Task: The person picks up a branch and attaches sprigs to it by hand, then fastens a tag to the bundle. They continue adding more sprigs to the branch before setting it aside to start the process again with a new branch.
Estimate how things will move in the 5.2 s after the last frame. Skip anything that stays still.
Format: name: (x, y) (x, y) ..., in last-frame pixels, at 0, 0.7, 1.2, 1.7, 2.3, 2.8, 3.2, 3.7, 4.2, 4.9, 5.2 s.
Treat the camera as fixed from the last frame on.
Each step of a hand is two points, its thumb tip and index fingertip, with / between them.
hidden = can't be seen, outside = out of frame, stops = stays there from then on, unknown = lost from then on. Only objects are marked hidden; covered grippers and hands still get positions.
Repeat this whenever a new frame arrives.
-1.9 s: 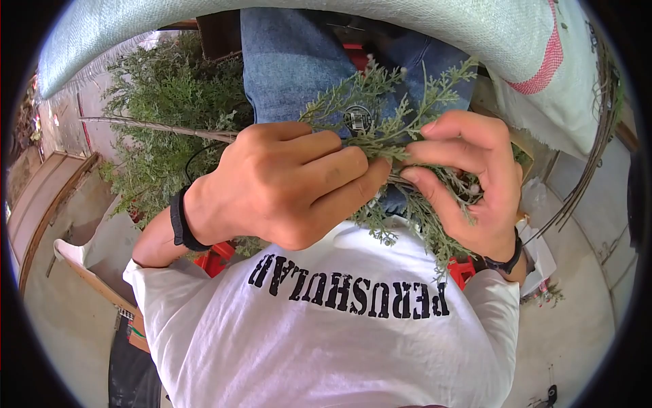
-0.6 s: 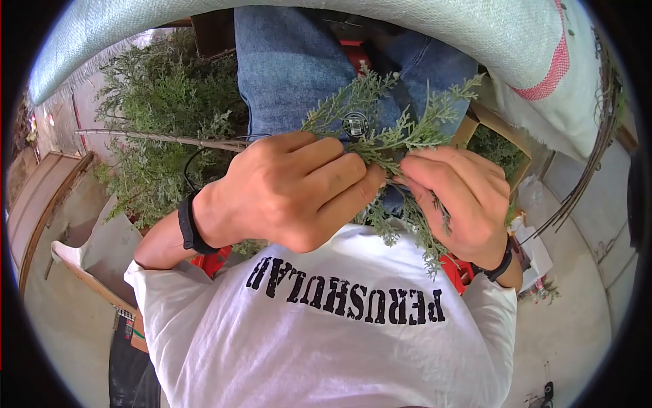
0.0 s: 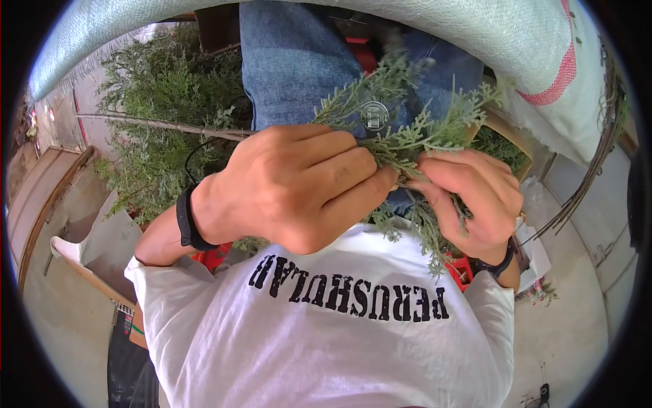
long branch with cypress sprigs: (382, 160) (380, 170) (376, 161) (378, 101) outside (473, 19) hidden hidden hidden hidden hidden
left hand: (355, 186)/(372, 168) (358, 190)/(365, 177) (349, 183)/(350, 173) (340, 132)/(332, 112) (284, 61)/outside (376, 62)/outside unknown
right hand: (421, 181)/(426, 167) (421, 190)/(426, 178) (421, 181)/(422, 158) (567, 186)/(571, 138) unknown

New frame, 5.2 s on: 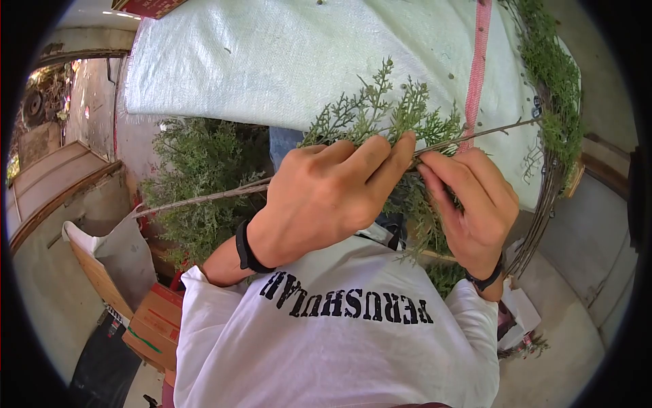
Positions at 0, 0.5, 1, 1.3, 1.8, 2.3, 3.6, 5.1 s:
long branch with cypress sprigs: (392, 158) (373, 125) (329, 98) (282, 98) (322, 109) (462, 162) (461, 139) (498, 171)
small cypress sprig: hidden hidden hidden outside (518, 37) (566, 107) (500, 72) (546, 169)
left hand: (375, 166)/(404, 139) (349, 150)/(354, 127) (299, 114)/(297, 126) (251, 110)/(256, 130) (287, 118)/(290, 137) (448, 162)/(448, 163) (437, 140)/(438, 133) (495, 162)/(500, 146)
right hand: (430, 173)/(434, 157) (388, 168)/(396, 139) outside outside (542, 68)/(540, 63) (566, 124)/(565, 98) (490, 83)/(507, 84) (514, 163)/(520, 150)

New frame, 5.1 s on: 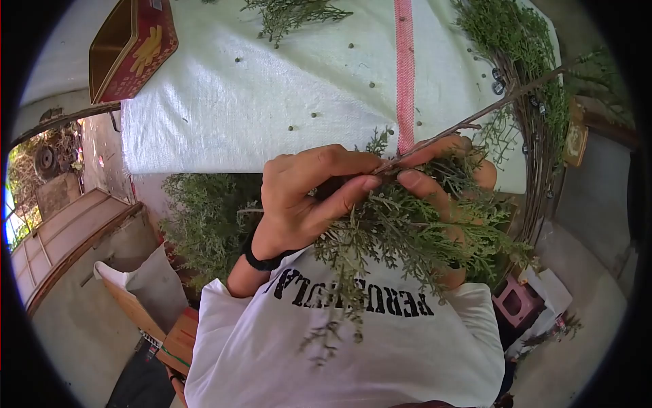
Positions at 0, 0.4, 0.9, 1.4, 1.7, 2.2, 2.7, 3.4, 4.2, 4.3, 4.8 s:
long branch with cypress sprigs: (377, 189) (383, 186) (382, 189) (355, 179) (344, 171) (358, 168) (363, 253) (350, 262) stops
small cypress sprig: (455, 168) (460, 170) (457, 186) (454, 170) (472, 138) (572, 209) (415, 210) hidden hidden hidden hidden
left hand: (374, 180)/(373, 163) (380, 180)/(382, 162) (381, 187)/(384, 170) (339, 177)/(342, 161) (317, 171)/(323, 151) (327, 168)/(340, 150) (378, 243)/(389, 232) (366, 252)/(365, 247) (365, 256)/(366, 250) (365, 257)/(367, 250) (363, 255)/(359, 249)
right hand: (397, 176)/(415, 155) (403, 169)/(418, 155) (406, 183)/(414, 164) (422, 166)/(426, 128) (468, 148)/(456, 139) (565, 200)/(583, 175) (413, 219)/(394, 179) (400, 259)/(395, 237) (408, 258)/(397, 241) (411, 256)/(397, 241) (401, 255)/(389, 243)

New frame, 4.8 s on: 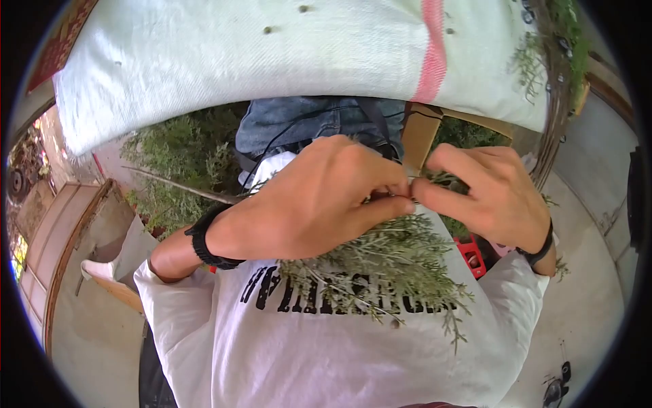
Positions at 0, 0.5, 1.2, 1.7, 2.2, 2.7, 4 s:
long branch with cypress sprigs: (377, 226) (413, 192) (425, 110) (380, 74) (421, 48) (452, 37) (314, 10)
small cypress sprig: hidden hidden hidden (466, 15) (569, 46) (584, 51) (509, 10)
left hand: (397, 210)/(388, 201) (406, 191)/(404, 175) (430, 96)/(427, 75) (352, 65)/(353, 58) outside outside outside

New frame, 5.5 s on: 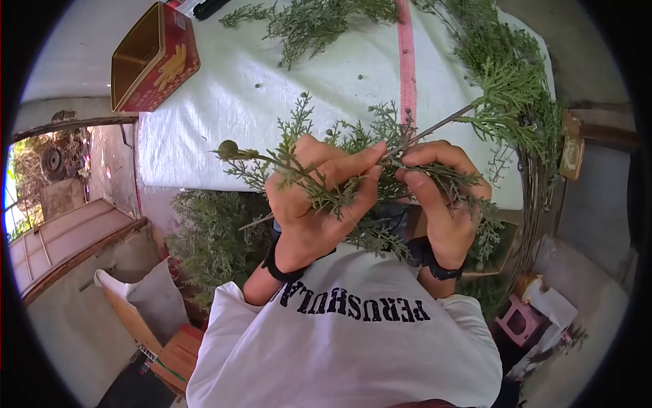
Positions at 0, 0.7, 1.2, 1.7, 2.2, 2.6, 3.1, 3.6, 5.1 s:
long branch with cypress sprigs: (367, 171) (368, 173) (368, 176) (364, 171) (353, 172) (347, 168) (322, 160) (284, 203) (303, 270)
small cypress sprig: (455, 186) (456, 176) (454, 178) (457, 161) (450, 154) (441, 149) (425, 136) (368, 228) hidden
left hand: (366, 166)/(374, 143) (368, 170)/(381, 148) (372, 177)/(383, 153) (370, 174)/(374, 147) (364, 170)/(369, 144) (357, 164)/(361, 139) (329, 162)/(329, 138) (288, 198)/(291, 198) (344, 281)/(351, 263)
right hand: (404, 178)/(408, 156) (412, 172)/(416, 151) (407, 179)/(411, 160) (395, 166)/(397, 154) (390, 158)/(390, 147) (382, 153)/(382, 143) (351, 150)/(355, 135) (258, 29)/(257, 14) (380, 71)/(371, 59)

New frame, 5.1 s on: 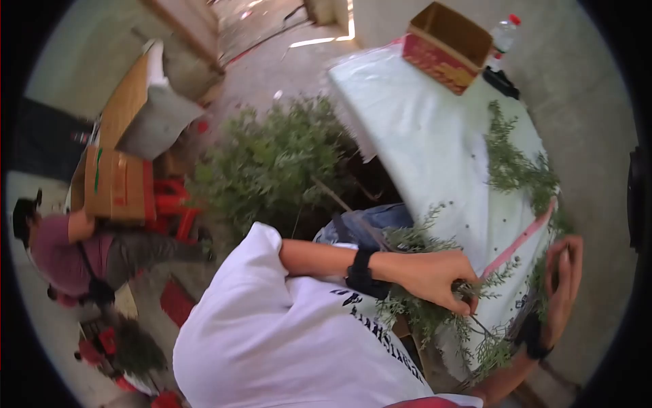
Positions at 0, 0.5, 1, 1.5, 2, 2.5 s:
long branch with cypress sprigs: (433, 280) (422, 276) (418, 278) (406, 282) (391, 291) (388, 297)
small cypress sprig: hidden (480, 326) (470, 329) (455, 333) (439, 346) (413, 341)
left hand: (467, 308)/(473, 302) (447, 322)/(449, 313) (434, 316)/(440, 310) (424, 315)/(440, 316) (401, 325)/(418, 327) (391, 315)/(402, 316)
right hand: (566, 254)/(562, 245) (471, 328)/(477, 325) (463, 330)/(466, 327) (452, 335)/(456, 331) (432, 347)/(438, 346) (407, 337)/(416, 335)

